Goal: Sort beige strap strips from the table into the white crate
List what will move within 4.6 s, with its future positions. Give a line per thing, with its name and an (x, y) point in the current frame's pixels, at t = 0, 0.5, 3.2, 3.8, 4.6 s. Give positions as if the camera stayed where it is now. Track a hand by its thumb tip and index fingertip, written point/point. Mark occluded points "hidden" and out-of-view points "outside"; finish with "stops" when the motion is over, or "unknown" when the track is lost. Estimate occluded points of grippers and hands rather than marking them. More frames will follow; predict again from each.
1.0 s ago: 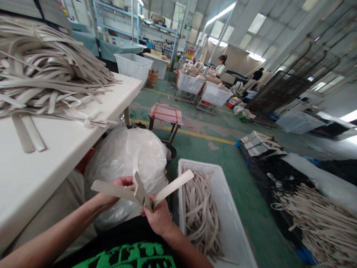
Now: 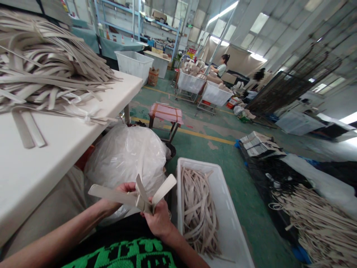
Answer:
bundle of beige straps: (146, 203) (146, 201) (166, 205) (161, 183) (159, 177)
left hand: (142, 194)/(140, 196) (141, 190)/(139, 191) (141, 168)/(149, 175) (136, 166)/(140, 168) (144, 187)/(143, 190)
right hand: (144, 212)/(143, 213) (147, 214)/(146, 215) (149, 230)/(155, 225) (146, 188)/(150, 194) (147, 180)/(151, 178)

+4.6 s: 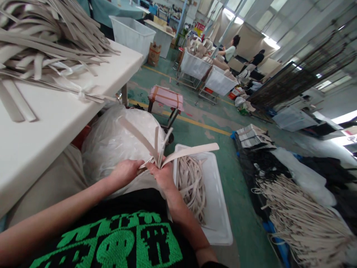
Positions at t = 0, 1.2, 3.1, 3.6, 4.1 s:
bundle of beige straps: (158, 160) (247, 173) (268, 142) (234, 163) (144, 167)
right hand: (148, 162)/(151, 160) (240, 176)/(240, 179) outside (261, 140)/(258, 142) (145, 174)/(147, 179)

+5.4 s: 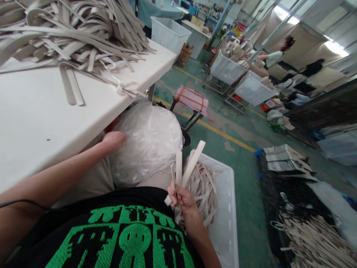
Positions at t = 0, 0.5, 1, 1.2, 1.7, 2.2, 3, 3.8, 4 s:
bundle of beige straps: (181, 177) (173, 168) (158, 163) (172, 157) (183, 159) (162, 163) (162, 154) (179, 165) (173, 177)
small clear plastic sleeve: hidden hidden (142, 157) (148, 159) (151, 162) (142, 174) (143, 165) (145, 156) (146, 158)
right hand: (175, 187)/(170, 196) (164, 172)/(162, 178) (152, 156)/(149, 161) (162, 154)/(158, 159) (171, 159)/(169, 162) (152, 163)/(146, 170) (152, 159)/(150, 163) (165, 168)/(163, 175) (162, 179)/(161, 187)

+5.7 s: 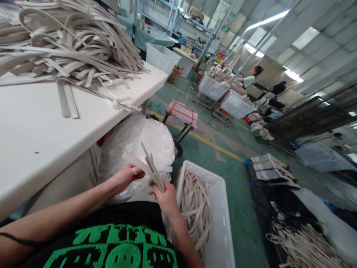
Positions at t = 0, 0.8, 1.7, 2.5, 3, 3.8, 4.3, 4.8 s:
bundle of beige straps: (156, 179) (156, 179) (152, 180) (155, 195) (160, 188) (151, 184) (138, 170) (138, 172)
small clear plastic sleeve: hidden (135, 144) hidden (137, 165) (136, 159) (133, 149) (131, 143) (130, 134)
left hand: (147, 168)/(144, 171) (147, 171)/(146, 176) (144, 171)/(143, 172) (150, 197)/(150, 200) (154, 197)/(152, 204) (137, 154)/(139, 156) (136, 155)/(137, 155) (136, 157)/(138, 158)
right hand: (154, 187)/(150, 188) (150, 183)/(148, 187) (149, 183)/(147, 187) (159, 204)/(158, 207) (159, 194)/(156, 198) (144, 193)/(145, 196) (136, 177)/(138, 182) (138, 178)/(140, 184)

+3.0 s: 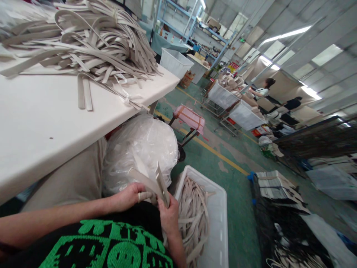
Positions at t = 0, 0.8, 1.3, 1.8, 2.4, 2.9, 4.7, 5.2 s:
bundle of beige straps: (160, 189) (151, 184) (141, 168) (140, 170) (137, 167) (136, 169) (187, 174) (172, 213)
single beige strap: hidden (143, 194) (140, 193) (141, 195) (143, 197) (138, 200) hidden hidden
small clear plastic sleeve: (140, 156) (139, 147) (138, 140) (138, 131) hidden hidden hidden hidden
left hand: (153, 197)/(151, 204) (141, 151)/(143, 154) (141, 153)/(142, 153) (140, 154)/(142, 155) (139, 157)/(141, 159) (140, 157)/(139, 160) unknown
right hand: (158, 195)/(155, 199) (144, 191)/(144, 195) (137, 175)/(139, 180) (139, 176)/(141, 182) (142, 180)/(141, 184) (137, 178)/(135, 177) (181, 178)/(178, 177) (161, 221)/(160, 220)

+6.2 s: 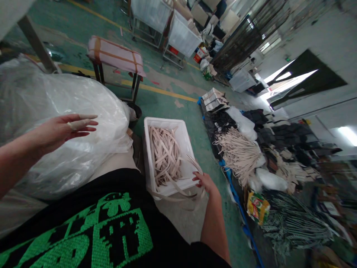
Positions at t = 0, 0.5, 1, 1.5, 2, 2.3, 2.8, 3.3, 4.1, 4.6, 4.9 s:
bundle of beige straps: (194, 182) (117, 140) (96, 152) (103, 149) (107, 148) (91, 154) (76, 153) (81, 123) (111, 154) (104, 160) (97, 155)
small clear plastic sleeve: hidden hidden hidden hidden hidden (24, 180) (55, 183) (51, 170) (46, 146) (53, 150) (65, 153)
left hand: (93, 120)/(94, 121) (73, 154)/(85, 147) (76, 159)/(75, 167) (26, 139)/(20, 145) unknown
right hand: (193, 171)/(192, 173) (111, 140)/(94, 162) (79, 165)/(84, 171) (89, 159)/(92, 166) (93, 156)/(95, 163) (75, 164)/(76, 173) (61, 157)/(55, 165) (56, 133)/(54, 141) (90, 168)/(99, 178) (89, 174)/(98, 183) (81, 170)/(88, 179)

